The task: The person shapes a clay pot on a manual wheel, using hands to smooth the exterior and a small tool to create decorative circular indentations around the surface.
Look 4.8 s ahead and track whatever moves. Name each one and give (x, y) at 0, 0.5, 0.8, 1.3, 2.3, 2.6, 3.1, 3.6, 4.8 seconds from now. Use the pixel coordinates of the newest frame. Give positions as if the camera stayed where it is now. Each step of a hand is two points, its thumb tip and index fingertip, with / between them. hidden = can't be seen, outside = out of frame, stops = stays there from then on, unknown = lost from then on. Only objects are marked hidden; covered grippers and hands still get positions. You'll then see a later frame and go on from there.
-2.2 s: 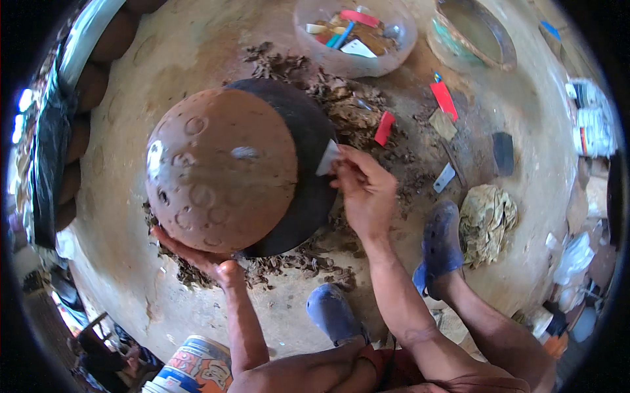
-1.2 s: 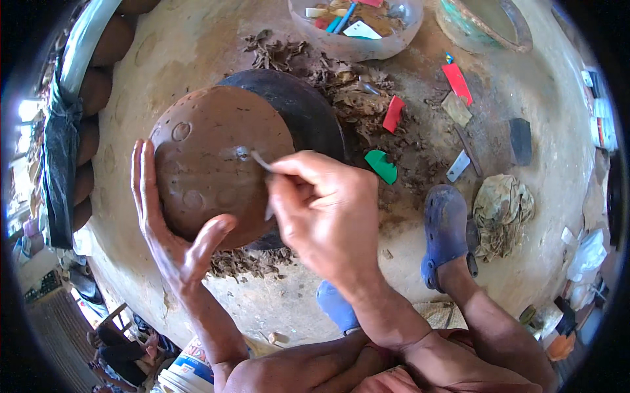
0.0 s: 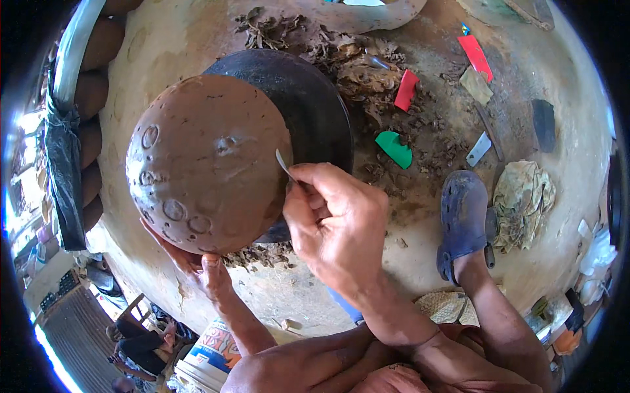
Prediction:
round brown clay pot with circular indentations: (209, 164) (217, 160) (215, 165) (253, 124) (233, 142) (216, 168) (214, 170) (235, 148) (210, 185)
black pottery wheel: (276, 142) (275, 145) (260, 153) (284, 126) (290, 108) (282, 115) (283, 120) (293, 116) (281, 124)
small white plastic scraper: (283, 164) (300, 104) (183, 115) (182, 127) (181, 139) (171, 154) (149, 195) (176, 183) (187, 189)
left hand: (197, 254)/(144, 223) (239, 255)/(178, 225) (284, 241)/(205, 222) (234, 203)/(219, 204) (232, 190)/(227, 187) stops
right hand: (296, 184)/(293, 175) (314, 115)/(311, 107) (195, 128)/(197, 114) (201, 43)/(201, 35) (167, 132)/(171, 133) (191, 143)/(206, 147) (136, 196)/(142, 204) (157, 171)/(167, 180) (161, 183)/(176, 187)

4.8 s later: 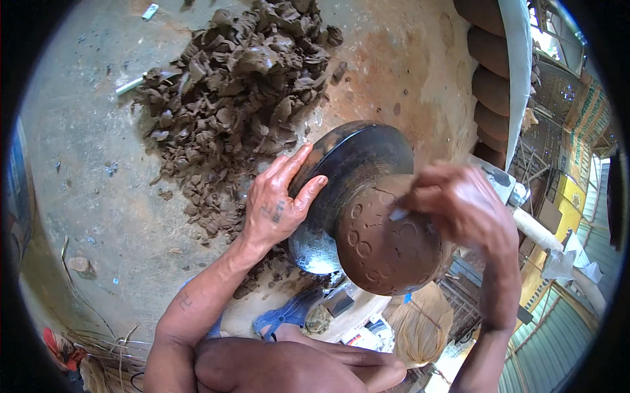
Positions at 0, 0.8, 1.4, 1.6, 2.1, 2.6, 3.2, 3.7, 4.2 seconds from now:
small white plastic scraper: (399, 213) (376, 199) (377, 189) (361, 199) (387, 215) (416, 234) (363, 175) (439, 246) (362, 185)
left hand: (323, 181)/(311, 146) (332, 167)/(319, 133) (346, 149)/(330, 123) (351, 148)/(334, 124) (354, 146)/(336, 124) (359, 141)/(339, 120) (342, 137)/(330, 111) (318, 182)/(308, 144) (326, 171)/(319, 133)
right hand: (427, 216)/(411, 216) (399, 192)/(379, 191) (416, 187)/(397, 180) (396, 187)/(373, 187) (448, 224)/(440, 208) (436, 241)/(425, 234) (389, 164)/(370, 163) (453, 255)/(442, 247) (387, 170)/(371, 171)

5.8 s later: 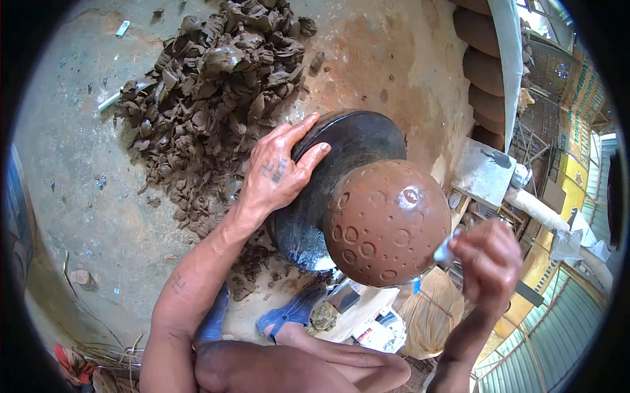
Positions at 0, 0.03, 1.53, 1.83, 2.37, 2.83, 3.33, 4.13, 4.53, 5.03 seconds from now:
small white plastic scraper: (444, 250) (444, 235) (344, 188) (420, 213) (338, 185) (378, 203) (359, 190) (331, 186) (418, 223) (352, 169)
left hand: (326, 149)/(312, 116) (325, 148)/(312, 115) (337, 123)/(323, 110) (344, 123)/(327, 109) (305, 181)/(283, 146) (302, 189)/(277, 150) (305, 182)/(284, 143) (307, 160)/(292, 130) (307, 153)/(290, 125) (315, 139)/(297, 113)
right hand: (456, 249)/(448, 240) (451, 236)/(443, 223) (364, 172)/(354, 177) (442, 235)/(428, 226) (365, 172)/(346, 171) (388, 182)/(375, 184) (380, 176)/(359, 181) (360, 162)/(345, 163) (433, 238)/(420, 233) (382, 159)/(360, 155)

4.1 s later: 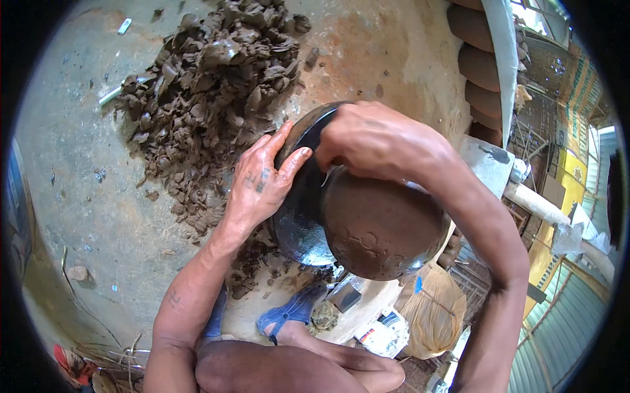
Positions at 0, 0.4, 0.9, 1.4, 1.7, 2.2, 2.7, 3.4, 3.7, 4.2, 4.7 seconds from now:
round brown clay pot with circular indentations: (385, 220) (380, 213) (383, 217) (375, 209) (380, 212) (383, 216) (383, 214) (382, 213) (385, 214) (387, 215) (384, 209)
small white plastic scraper: (327, 178) (416, 213) (347, 160) (410, 221) (435, 222) (351, 183) (408, 189) (420, 223) (358, 173) (362, 191) (438, 217)
left hand: (304, 154)/(288, 126) (303, 147)/(287, 121) (311, 133)/(293, 109) (312, 125)/(297, 105) (318, 124)/(299, 103) (327, 125)/(307, 106) (329, 124)/(308, 108) (332, 123)/(310, 109) (337, 114)/(315, 104) (344, 108)/(326, 104) (355, 97)/(327, 90)
right hand: (356, 154)/(341, 155) (432, 228)/(418, 223) (377, 149)/(354, 145) (433, 229)/(423, 221) (450, 224)/(443, 215) (367, 165)/(364, 167) (435, 196)/(418, 184) (439, 241)/(439, 241) (394, 169)/(379, 165) (380, 172)/(375, 180) (453, 223)/(445, 208)

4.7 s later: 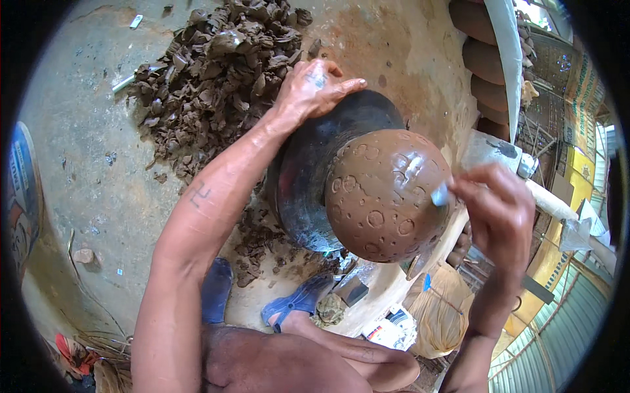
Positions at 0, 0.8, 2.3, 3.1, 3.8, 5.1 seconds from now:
small white plastic scraper: (441, 195) (419, 205) (343, 154) (363, 140) (440, 204) (452, 180)
left hand: (359, 86)/(333, 80) (310, 149)/(289, 118) (327, 126)/(307, 104) (339, 109)/(317, 97) (354, 104)/(327, 96) (318, 137)/(301, 107)
right hand: (457, 201)/(448, 185) (450, 209)/(431, 204) (360, 134)/(341, 140) (400, 134)/(377, 130) (452, 222)/(440, 215) (465, 182)/(454, 172)

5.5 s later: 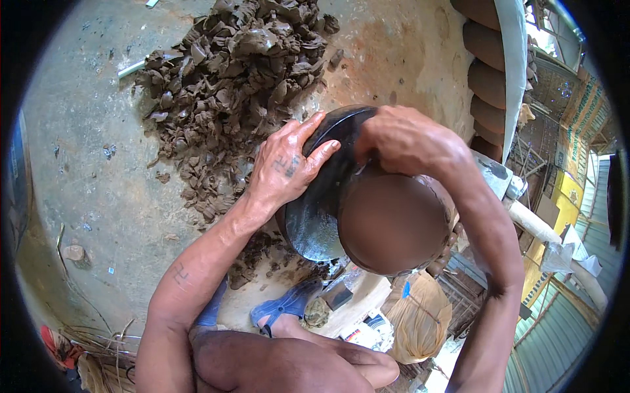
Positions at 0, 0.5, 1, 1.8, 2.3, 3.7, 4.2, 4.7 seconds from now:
small white plastic scraper: (359, 169) (444, 239) (358, 176) (355, 173) (439, 234) (411, 184) (393, 191) (413, 194)
left hand: (332, 147)/(316, 114) (336, 141)/(320, 112) (348, 130)/(333, 104) (354, 120)/(340, 102) (363, 120)/(342, 103) (330, 132)/(316, 110) (336, 129)/(321, 107) (343, 124)/(328, 104)
right hand: (385, 153)/(369, 157) (463, 246)/(448, 233) (383, 159)/(366, 166) (379, 154)/(357, 156) (444, 248)/(438, 241) (441, 190)/(427, 181) (423, 189)/(397, 187) (434, 207)/(422, 196)

